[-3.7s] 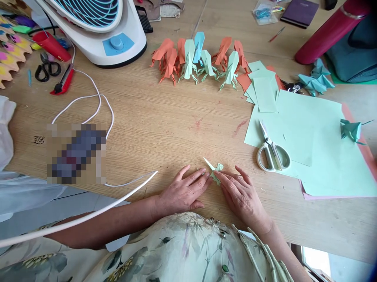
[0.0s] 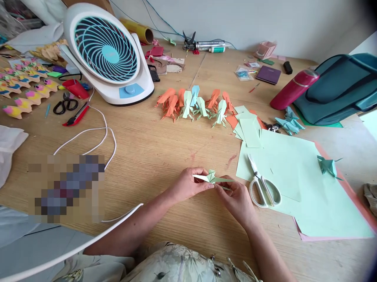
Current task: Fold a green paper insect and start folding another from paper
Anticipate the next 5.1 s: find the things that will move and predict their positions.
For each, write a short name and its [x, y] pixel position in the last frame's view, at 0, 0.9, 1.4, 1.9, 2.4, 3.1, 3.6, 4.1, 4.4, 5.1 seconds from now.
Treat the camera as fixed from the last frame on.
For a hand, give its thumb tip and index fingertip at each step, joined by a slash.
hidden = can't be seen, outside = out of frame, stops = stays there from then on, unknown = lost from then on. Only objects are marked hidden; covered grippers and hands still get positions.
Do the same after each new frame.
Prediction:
light green paper insect: [211, 177] [212, 182] [212, 182] [212, 182] [211, 181] [208, 184] [208, 184] [208, 181] [209, 183] [205, 185]
left hand: [217, 186]/[208, 184] [219, 188]/[212, 188] [219, 187]/[214, 188] [219, 187]/[214, 189] [219, 188]/[212, 189] [216, 181]/[217, 189] [217, 182]/[216, 188] [216, 183]/[210, 191] stops
right hand: [213, 184]/[213, 188] [218, 184]/[216, 182] [218, 184]/[216, 181] [220, 183]/[216, 180] [222, 183]/[220, 181] [218, 185]/[216, 188] [217, 185]/[215, 185] [218, 185]/[217, 184] [219, 187]/[218, 188] [222, 191]/[215, 192]

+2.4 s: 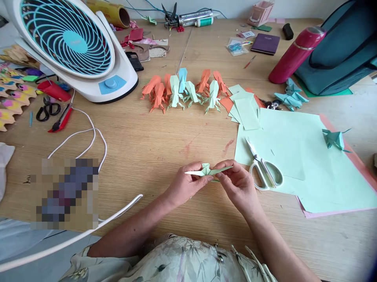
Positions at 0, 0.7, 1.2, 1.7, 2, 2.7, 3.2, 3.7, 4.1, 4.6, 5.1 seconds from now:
light green paper insect: [206, 171] [203, 175] [202, 174] [203, 172] [203, 173] [200, 176] [199, 178] stops
left hand: [215, 177]/[209, 179] [210, 170]/[214, 178] [211, 172]/[212, 178] [211, 173]/[206, 182] [214, 177]/[209, 180] [214, 182]/[208, 181] [218, 190]/[208, 184] [215, 187]/[207, 184] stops
right hand: [217, 172]/[216, 170] [213, 174]/[212, 177] [212, 175]/[210, 175] [214, 174]/[212, 173] [214, 177]/[213, 178] [218, 180]/[210, 182] stops

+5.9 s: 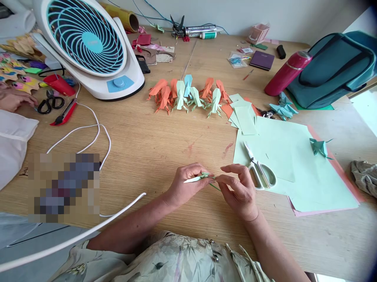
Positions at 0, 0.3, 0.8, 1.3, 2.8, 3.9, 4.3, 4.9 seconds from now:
light green paper insect: [204, 176] [204, 176] [205, 181] [208, 186] stops
left hand: [215, 180]/[214, 180] [214, 178]/[214, 177] [216, 182]/[215, 182] [218, 191]/[218, 189] [219, 192]/[217, 192] [218, 187]/[216, 188] [219, 190]/[218, 190] [219, 192]/[221, 189]
right hand: [222, 179]/[216, 180] [221, 178]/[215, 179] [219, 180]/[217, 180] [220, 188]/[218, 183] [219, 190]/[221, 185] [220, 188]/[219, 178] stops

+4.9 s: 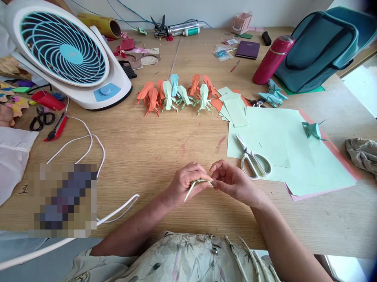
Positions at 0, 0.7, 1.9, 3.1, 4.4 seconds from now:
right hand: [211, 182]/[212, 173] [214, 180]/[214, 171] [218, 178]/[215, 180] [215, 180]/[211, 182] [213, 180]/[214, 185]

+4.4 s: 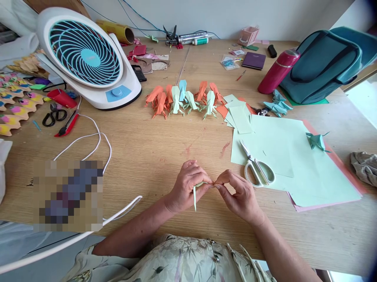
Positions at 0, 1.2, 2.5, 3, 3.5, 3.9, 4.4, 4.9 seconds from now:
light green paper insect: [200, 184] [201, 179] [213, 174] [212, 173] [214, 174] [213, 173] [210, 176] [214, 176]
left hand: [213, 184]/[212, 187] [211, 178]/[212, 180] [213, 177]/[207, 174] [210, 175]/[207, 173] [211, 178]/[210, 175] [209, 176]/[210, 173] [203, 176]/[205, 175] [204, 178]/[206, 177]
right hand: [217, 184]/[218, 189] [219, 182]/[220, 186] [218, 176]/[220, 180] [214, 179]/[218, 172] [212, 181]/[214, 177] [212, 181]/[215, 175] [209, 181]/[212, 179] [210, 181]/[211, 180]

